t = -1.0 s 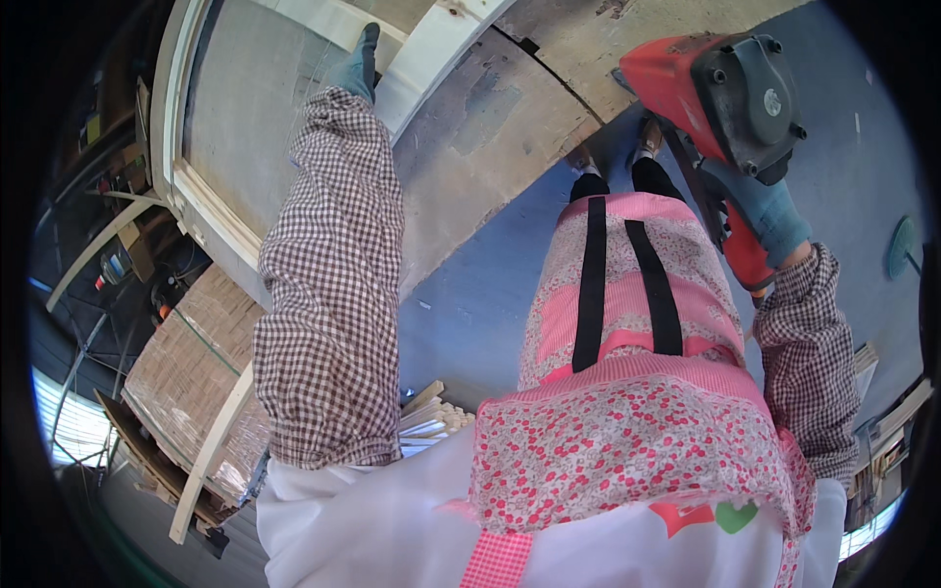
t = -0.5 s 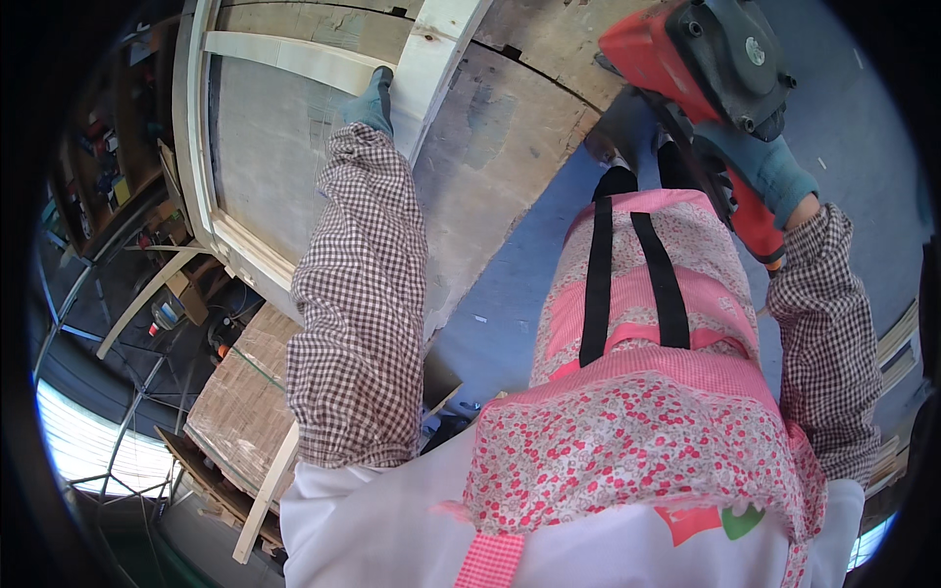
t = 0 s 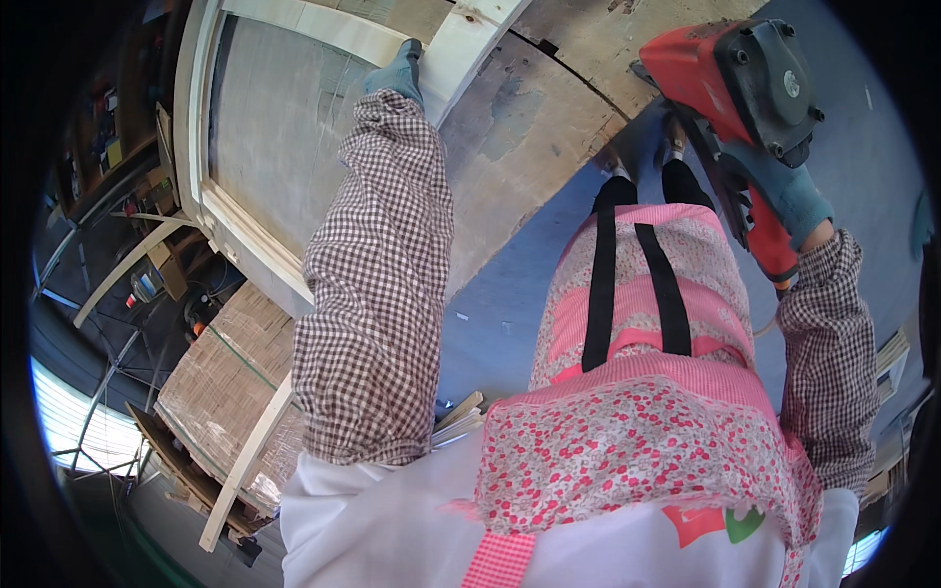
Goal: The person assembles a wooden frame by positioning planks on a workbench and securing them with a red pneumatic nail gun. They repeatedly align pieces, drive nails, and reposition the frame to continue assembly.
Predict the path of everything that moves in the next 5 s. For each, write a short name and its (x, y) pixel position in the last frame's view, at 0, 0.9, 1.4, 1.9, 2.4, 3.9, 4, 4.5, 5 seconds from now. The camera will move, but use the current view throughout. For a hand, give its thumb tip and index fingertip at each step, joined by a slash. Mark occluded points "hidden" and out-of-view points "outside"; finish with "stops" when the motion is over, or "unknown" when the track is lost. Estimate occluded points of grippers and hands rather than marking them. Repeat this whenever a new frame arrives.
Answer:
red pneumatic nail gun: (735, 115) (719, 116) (752, 103) (760, 104) (755, 93) (404, 2) outside outside outside
left hand: (418, 42)/(386, 71) (473, 113)/(408, 92) (481, 103)/(429, 83) (481, 102)/(430, 82) (466, 106)/(404, 82) (481, 104)/(410, 86) (483, 103)/(418, 86) (479, 101)/(426, 83) (472, 107)/(429, 85)
right hand: (725, 146)/(725, 126) (712, 153)/(715, 119) (750, 154)/(744, 125) (757, 148)/(753, 131) (756, 142)/(762, 155) (413, 33)/(442, 27) (421, 27)/(445, 21) (481, 6)/(492, 3) (579, 30)/(592, 48)

